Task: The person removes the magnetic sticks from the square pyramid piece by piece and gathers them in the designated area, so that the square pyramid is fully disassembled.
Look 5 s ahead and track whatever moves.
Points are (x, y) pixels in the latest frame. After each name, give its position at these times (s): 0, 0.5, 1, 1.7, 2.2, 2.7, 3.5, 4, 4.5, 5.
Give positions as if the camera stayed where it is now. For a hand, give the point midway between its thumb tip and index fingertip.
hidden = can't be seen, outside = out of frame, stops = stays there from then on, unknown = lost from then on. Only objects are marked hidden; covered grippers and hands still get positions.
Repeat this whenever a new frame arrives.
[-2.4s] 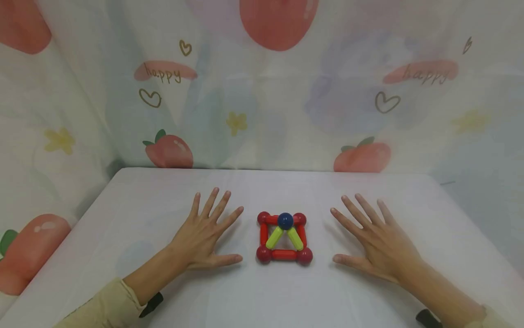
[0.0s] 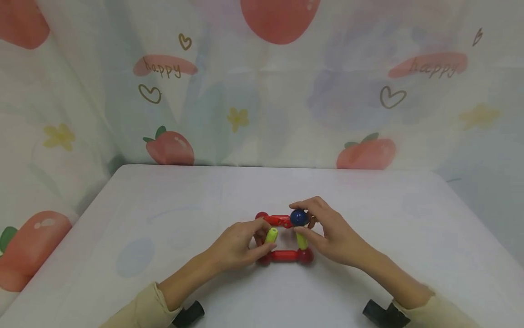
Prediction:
blue magnetic ball: (299, 218) (308, 219) (322, 212) (375, 208) (380, 207) stops
lime green magnetic stick: (271, 237) (271, 237) (271, 237) (271, 237) (272, 236) (273, 235) (275, 232) (267, 234) (254, 241) (251, 243)
left hand: (282, 243) (282, 243) (283, 243) (282, 243) (283, 243) (283, 241) (286, 238) (279, 239) (265, 245) (261, 246)
right hand: (302, 220) (313, 221) (328, 215) (380, 209) (386, 206) (385, 202) (320, 250) (315, 251) stops

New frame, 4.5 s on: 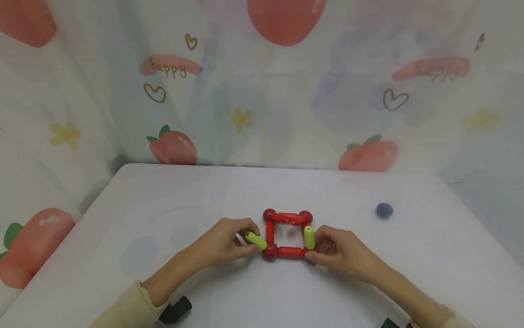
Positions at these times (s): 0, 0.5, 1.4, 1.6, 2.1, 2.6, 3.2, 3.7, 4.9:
lime green magnetic stick: (256, 241) (253, 243) (247, 232) (240, 230) (220, 205) (213, 200) (215, 201) hidden (215, 201)
left hand: (267, 245) (263, 246) (258, 235) (251, 232) (231, 208) (225, 201) (227, 202) (253, 208) (315, 245)

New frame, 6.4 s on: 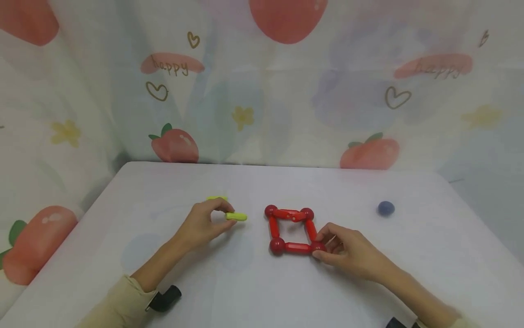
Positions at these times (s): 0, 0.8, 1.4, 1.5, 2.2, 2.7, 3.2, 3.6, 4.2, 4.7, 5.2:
lime green magnetic stick: (236, 216) (215, 215) stops
red magnetic stick: (281, 214) (281, 214) (281, 214) (281, 214) (273, 216) (258, 216) (255, 222) (249, 219) (213, 229) (212, 224) (213, 224)
red magnetic stick: (298, 217) (298, 217) (298, 217) (298, 217) (298, 225) (300, 226) (303, 229) (301, 229) (301, 229) (301, 229) (294, 235)
red magnetic stick: (298, 248) (298, 248) (298, 248) (298, 249) (303, 257) (305, 260) (309, 262) (308, 260) (308, 260) (308, 260) (309, 265)
red magnetic stick: (274, 228) (274, 228) (274, 228) (274, 229) (274, 241) (276, 242) (279, 244) (278, 241) (278, 241) (278, 241) (275, 255)
red magnetic stick: (312, 231) (311, 230) (311, 230) (310, 231) (312, 236) (314, 238) (317, 240) (317, 240) (317, 240) (317, 240) (311, 242)
red magnetic stick: (290, 212) (289, 212) (289, 212) (288, 213) (287, 221) (287, 224) (290, 225) (289, 224) (289, 224) (289, 224) (280, 234)
dark red magnetic ball: (318, 249) (318, 248) (319, 248) (319, 248) (322, 254) (325, 257) stops
dark red magnetic ball: (278, 246) (277, 246) (277, 246) (277, 248) (281, 260) (284, 262) (287, 264) (287, 260) (287, 260) (287, 260) (288, 272)
dark red magnetic ball: (271, 212) (271, 212) (271, 212) (270, 213) (269, 220) (269, 225) (272, 226) (271, 224) (271, 224) (271, 224) (262, 239)
dark red magnetic ball: (307, 214) (306, 214) (306, 214) (305, 214) (303, 220) (305, 221) (308, 223) (308, 224) (308, 224) (308, 224) (297, 228)
left hand: (244, 218) (223, 215) (266, 217) (276, 218) (288, 219) (273, 220) (268, 224) (262, 221) (228, 232) (228, 226) (264, 231)
right hand: (322, 249) (323, 249) (323, 249) (323, 250) (328, 255) (331, 256) stops

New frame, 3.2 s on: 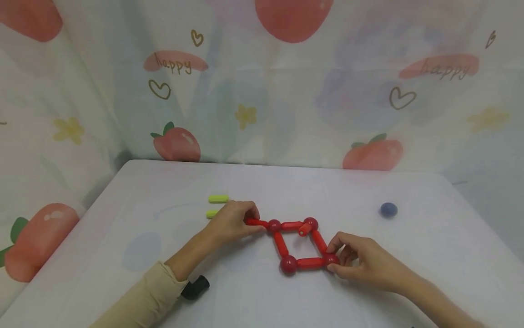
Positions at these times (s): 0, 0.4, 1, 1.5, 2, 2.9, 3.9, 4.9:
red magnetic stick: (256, 222) (250, 219) (214, 228) stops
red magnetic stick: (305, 230) (303, 230) (303, 230) (303, 230) (295, 236) (293, 244) (271, 234) (253, 234)
red magnetic stick: (310, 263) (310, 262) (310, 262) (310, 262) (310, 267) (313, 274) stops
red magnetic stick: (281, 244) (280, 241) (280, 241) (280, 241) (276, 256) (277, 274) (283, 284) (280, 279)
red magnetic stick: (319, 241) (318, 242) (318, 242) (318, 242) (313, 244) (309, 248) stops
red magnetic stick: (292, 226) (291, 225) (291, 225) (291, 225) (281, 234) (281, 243) (276, 256) (276, 252)
dark red magnetic ball: (288, 265) (288, 261) (288, 261) (288, 261) (289, 273) (296, 288) (304, 295) (301, 292)
dark red magnetic ball: (273, 226) (272, 224) (272, 224) (272, 224) (264, 239) hidden (261, 272) (261, 265)
dark red magnetic ball: (310, 224) (310, 225) (310, 225) (310, 225) (299, 229) hidden (289, 242) (290, 239)
left hand: (269, 224) (263, 221) (229, 232) (230, 226) (266, 232) (303, 248) (283, 239) (265, 237)

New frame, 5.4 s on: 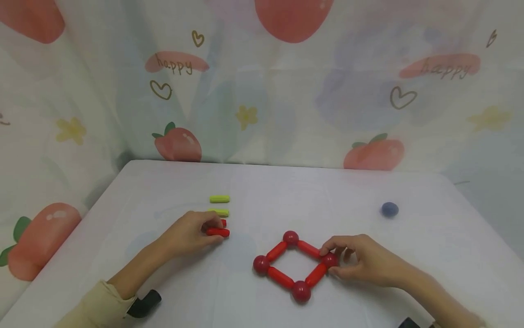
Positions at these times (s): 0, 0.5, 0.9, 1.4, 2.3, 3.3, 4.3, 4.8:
red magnetic stick: (316, 275) (316, 275) (313, 276) (303, 274) (300, 268) (296, 264) stops
red magnetic stick: (281, 278) (281, 278) (278, 278) (270, 273) hidden hidden hidden hidden
red magnetic stick: (277, 251) (277, 251) (274, 251) (271, 244) (271, 234) stops
dark red magnetic ball: (330, 261) (330, 261) (329, 263) (321, 265) (320, 265) (351, 249) (409, 222) (410, 223)
dark red magnetic ball: (301, 292) (301, 292) (297, 292) (284, 286) hidden hidden hidden hidden
dark red magnetic ball: (261, 264) (261, 264) (258, 264) (252, 253) (252, 240) stops
left hand: (231, 235) (223, 233) (227, 233) (278, 257) (308, 273) (304, 268) stops
right hand: (334, 263) (334, 263) (332, 265) (324, 266) (323, 266) (355, 250) (409, 220) (418, 211)

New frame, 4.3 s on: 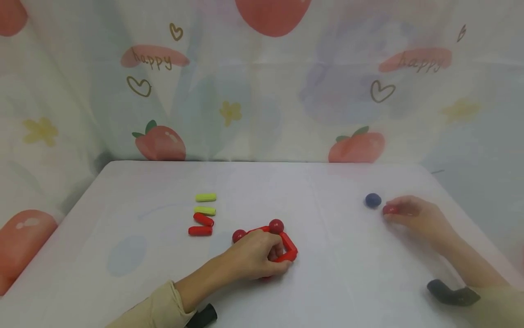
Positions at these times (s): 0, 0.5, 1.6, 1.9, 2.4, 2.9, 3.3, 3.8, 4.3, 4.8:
red magnetic stick: (285, 258) (285, 258) (280, 250) (270, 254) (268, 257) (267, 259) (262, 253) (226, 250) (202, 244) (200, 241)
red magnetic stick: (289, 243) (289, 243) (292, 236) (289, 232) hidden hidden hidden hidden hidden hidden
red magnetic stick: (259, 230) (259, 230) (266, 230) (267, 230) (273, 233) (278, 228) stops
dark red magnetic ball: (239, 236) (239, 236) hidden hidden hidden (260, 230) stops
dark red magnetic ball: (276, 227) (276, 227) (281, 224) (281, 224) (290, 227) (297, 225) stops
left hand: (293, 262) (294, 261) (292, 254) (278, 254) (274, 259) (273, 259) (268, 256) (233, 253) (209, 247) (208, 244)
right hand: (391, 209) (400, 200) (305, 256) (289, 265) (288, 269) (291, 265) (292, 262) stops

